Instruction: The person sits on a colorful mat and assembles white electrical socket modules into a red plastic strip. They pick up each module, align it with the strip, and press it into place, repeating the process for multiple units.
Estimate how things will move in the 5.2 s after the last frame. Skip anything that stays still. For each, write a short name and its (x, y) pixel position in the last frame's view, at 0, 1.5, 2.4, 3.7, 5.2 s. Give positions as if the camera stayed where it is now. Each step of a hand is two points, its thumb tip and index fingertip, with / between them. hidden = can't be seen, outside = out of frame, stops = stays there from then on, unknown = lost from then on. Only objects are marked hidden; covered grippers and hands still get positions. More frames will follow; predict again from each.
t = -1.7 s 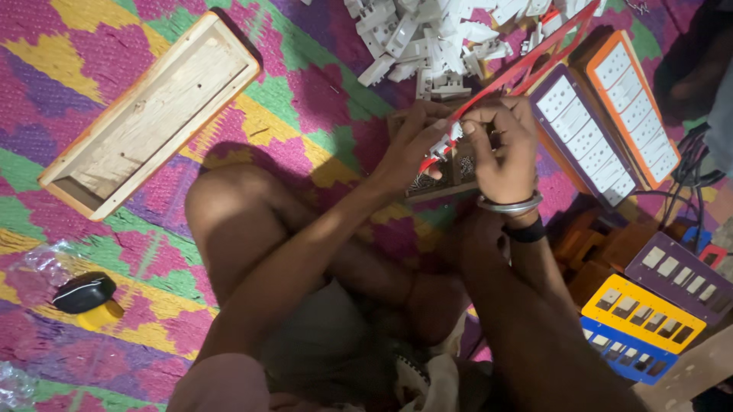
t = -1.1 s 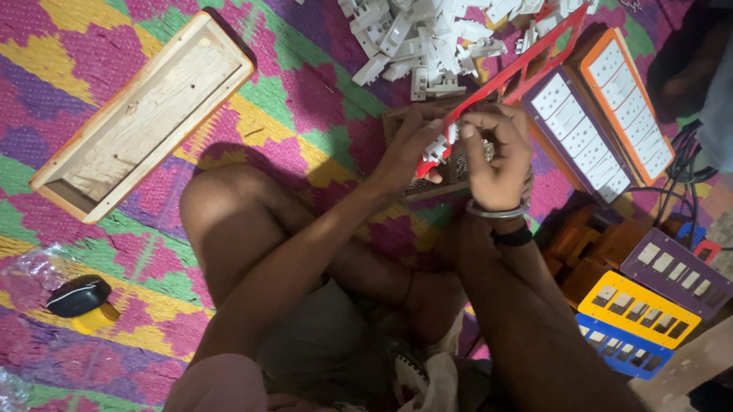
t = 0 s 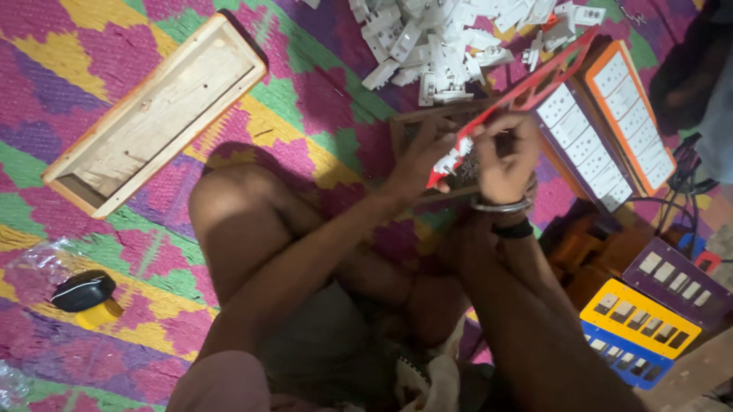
red plastic faceplate strip: (511, 103) (400, 23) outside (481, 56) (474, 64)
left hand: (455, 136)/(461, 126) (377, 94)/(331, 28) (321, 43)/outside (406, 126)/(400, 48) (408, 128)/(396, 49)
right hand: (480, 131)/(494, 129) (607, 375)/(531, 333) (417, 111)/(404, 92) (466, 83)/(470, 83) (451, 151)/(446, 140)

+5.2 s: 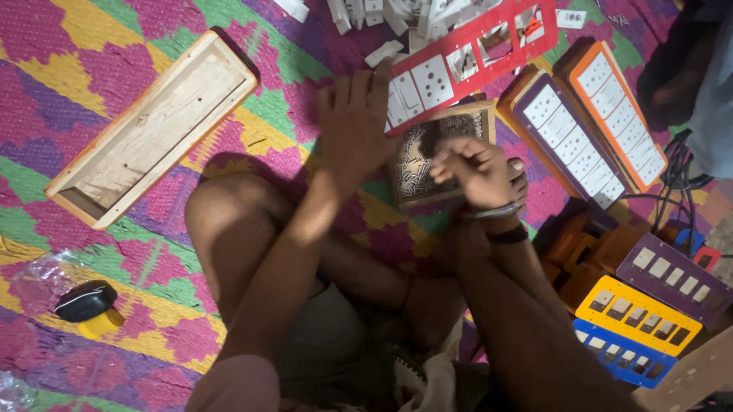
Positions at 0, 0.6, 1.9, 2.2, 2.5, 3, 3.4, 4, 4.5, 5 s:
red plastic faceplate strip: (460, 69) (469, 85) (477, 77) (443, 49) (450, 58) (476, 105) (475, 106) (479, 95) (494, 110) (428, 83)
white socket module: (432, 81) (443, 98) (448, 93) (418, 69) (426, 75) (452, 119) (452, 125) (453, 111) (460, 127) (428, 93)
left hand: (400, 133)/(384, 58) (402, 143)/(401, 74) (408, 143)/(398, 77) (417, 115)/(367, 56) (415, 119)/(375, 59) (407, 148)/(415, 93) (412, 158)/(420, 97) (421, 157)/(410, 93) (424, 172)/(461, 140) (407, 151)/(415, 83)
right hand: (443, 154)/(438, 144) (461, 129)/(459, 120) (461, 123)/(479, 123) (425, 167)/(418, 152) (422, 170)/(421, 159) (467, 118)/(464, 111) (460, 113)/(463, 110) (502, 91)/(517, 102) (510, 112)/(512, 104) (470, 167)/(466, 149)

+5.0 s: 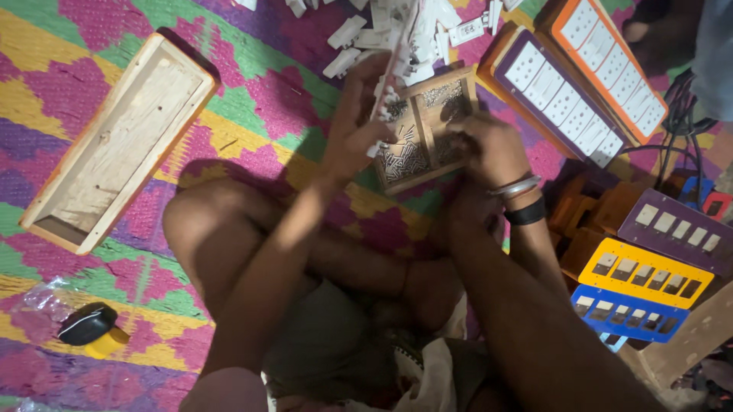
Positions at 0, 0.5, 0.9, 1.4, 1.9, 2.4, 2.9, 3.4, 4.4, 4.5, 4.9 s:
red plastic faceplate strip: (401, 57) (412, 61) (426, 68) (432, 73) (430, 74) (433, 74) (420, 63) (410, 50) (395, 58) (395, 53) (400, 60)
white socket module: (402, 69) (412, 74) (421, 83) (427, 90) (425, 88) (426, 88) (416, 77) (406, 66) (397, 70) (395, 66) (401, 68)
left hand: (388, 133)/(388, 59) (391, 128)/(394, 63) (393, 131)/(398, 74) (396, 137)/(407, 82) (392, 130)/(403, 81) (386, 123)/(417, 113) (379, 115)/(411, 105) (374, 110)/(391, 78) (385, 116)/(381, 53) (378, 121)/(373, 56) (390, 125)/(385, 62)
right hand: (458, 140)/(452, 122) (437, 145)/(440, 139) (454, 112)/(451, 109) (449, 99)/(442, 100) (442, 96)/(443, 94) (438, 92)/(450, 89) (439, 134)/(434, 104) (485, 103)/(490, 94) (480, 139)/(492, 131) (472, 136)/(491, 134) (470, 130)/(482, 126)

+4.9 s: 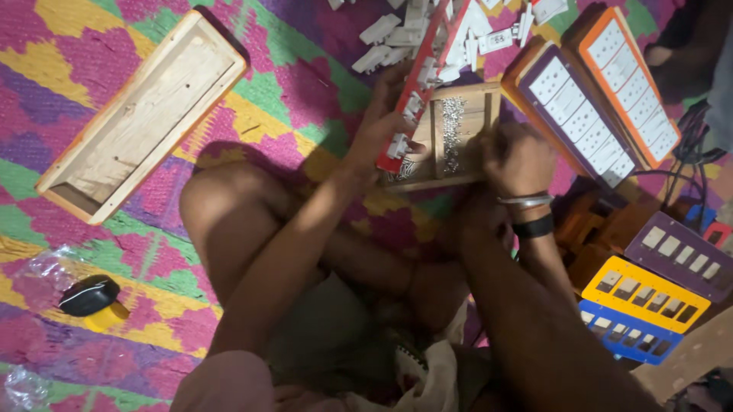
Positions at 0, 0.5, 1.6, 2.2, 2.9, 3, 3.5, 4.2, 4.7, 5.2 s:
red plastic faceplate strip: (426, 63) (434, 69) (465, 87) (471, 91) (474, 93) (476, 92) (479, 100) (497, 109) outside (440, 47)
white socket module: (426, 71) (432, 80) (458, 105) (458, 114) (457, 119) (460, 121) (460, 129) (481, 122) (338, 20) (412, 68)
left hand: (410, 126)/(410, 63) (405, 136)/(411, 70) (427, 150)/(443, 95) (430, 154)/(450, 94) (434, 158)/(449, 100) (435, 160)/(449, 104) (438, 167)/(452, 110) (448, 182)/(475, 118) (366, 64)/outside (396, 117)/(377, 35)
right hand: (484, 139)/(496, 137) (448, 159)/(442, 138) (479, 111)/(481, 103) (466, 105)/(469, 103) (472, 105)/(476, 104) (475, 101)/(478, 102) (482, 104)/(495, 102) (527, 100)/(523, 101) (429, 11)/outside (463, 86)/(482, 63)

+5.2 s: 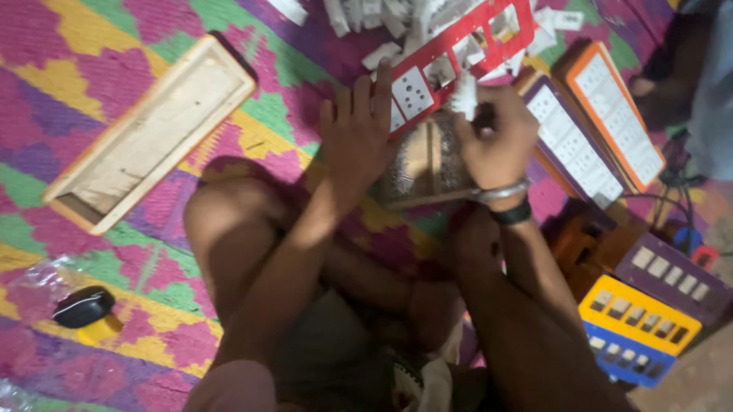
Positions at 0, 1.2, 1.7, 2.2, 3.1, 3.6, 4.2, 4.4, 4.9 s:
red plastic faceplate strip: (438, 73) (326, 4) (445, 75) (447, 84) (446, 90) (452, 103) (457, 108) (461, 97) (440, 75)
white socket module: (411, 92) (319, 33) (412, 93) (415, 102) (416, 106) (425, 118) (430, 121) (429, 112) (411, 94)
white socket module: hidden hidden (471, 83) (444, 84) (446, 90) (453, 104) (458, 107) (461, 97) (438, 74)
left hand: (395, 137)/(379, 61) (349, 75)/(287, 12) (400, 144)/(380, 64) (402, 145)/(385, 70) (395, 147)/(392, 71) (398, 157)/(403, 84) (401, 154)/(409, 90) (404, 152)/(403, 84) (396, 132)/(380, 64)
right hand: (459, 110)/(477, 89) (389, 20)/outside (485, 106)/(491, 100) (463, 146)/(462, 130) (446, 145)/(446, 142) (469, 133)/(466, 123) (465, 128)/(472, 124) (466, 123)/(483, 124) (412, 175)/(407, 166)

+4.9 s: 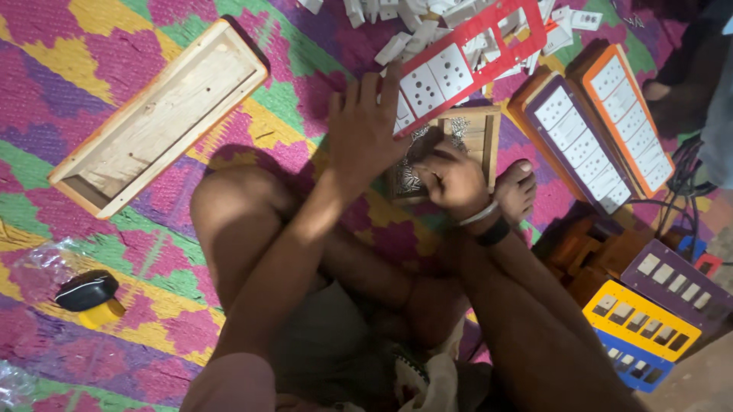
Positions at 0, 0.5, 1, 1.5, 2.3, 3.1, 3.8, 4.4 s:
red plastic faceplate strip: (454, 71) (456, 77) (469, 113) (469, 111) (481, 117) (417, 91) (437, 107) (442, 117)
white socket module: (423, 89) (424, 94) (440, 122) (441, 122) (448, 129) (409, 112) (427, 125) (434, 136)
white socket module: (451, 70) (455, 76) (467, 113) (466, 113) (481, 117) (429, 77) (449, 97) (455, 110)
left hand: (406, 128)/(393, 58) (407, 138)/(398, 65) (403, 153)/(423, 88) (405, 135)/(424, 86) (419, 168)/(431, 96) (408, 140)/(424, 70) (403, 140)/(429, 87) (412, 146)/(440, 99)
right hand: (419, 172)/(414, 162) (426, 175)/(418, 172) (478, 111)/(479, 103) (476, 103)/(482, 101) (532, 116)/(518, 123) (459, 173)/(455, 155) (468, 149)/(470, 143) (474, 122)/(470, 119)

